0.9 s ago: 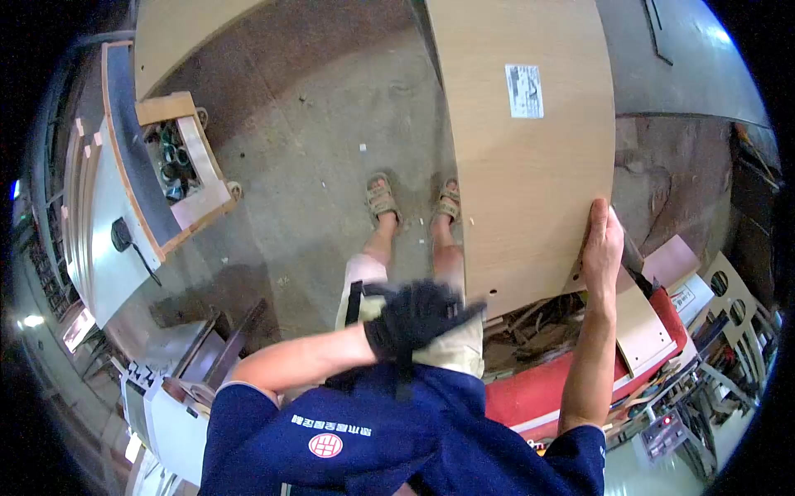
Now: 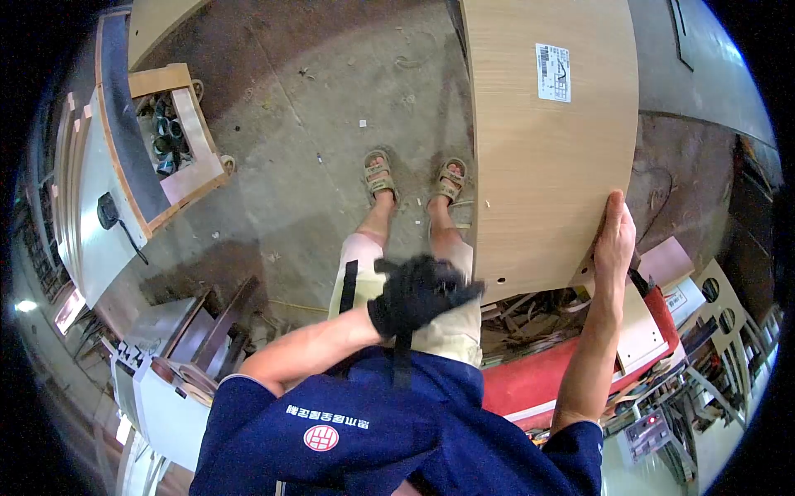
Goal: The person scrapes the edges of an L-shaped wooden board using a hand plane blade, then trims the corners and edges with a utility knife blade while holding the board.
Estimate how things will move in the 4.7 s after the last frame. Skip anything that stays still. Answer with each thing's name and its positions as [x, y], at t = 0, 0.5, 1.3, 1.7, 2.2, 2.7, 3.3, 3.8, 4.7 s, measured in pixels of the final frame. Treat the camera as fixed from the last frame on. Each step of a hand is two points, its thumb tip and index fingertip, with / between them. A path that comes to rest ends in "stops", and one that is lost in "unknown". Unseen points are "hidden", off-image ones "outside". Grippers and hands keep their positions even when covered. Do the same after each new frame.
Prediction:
L-shaped wooden board: [549, 118] [549, 119] outside outside outside outside hidden hidden hidden
black and yellow utility knife: [465, 293] [443, 277] [485, 204] [651, 23] [656, 8] [656, 8] [656, 8] [656, 8] hidden
left hand: [453, 299]/[484, 291] [447, 294]/[460, 275] [509, 239]/[488, 191] [655, 36]/[644, 6] outside/[133, 30] unknown
right hand: [619, 193]/[596, 195] [618, 193]/[595, 197] [620, 200]/[604, 217] [620, 196]/[606, 217] [608, 198]/[598, 227] outside unknown

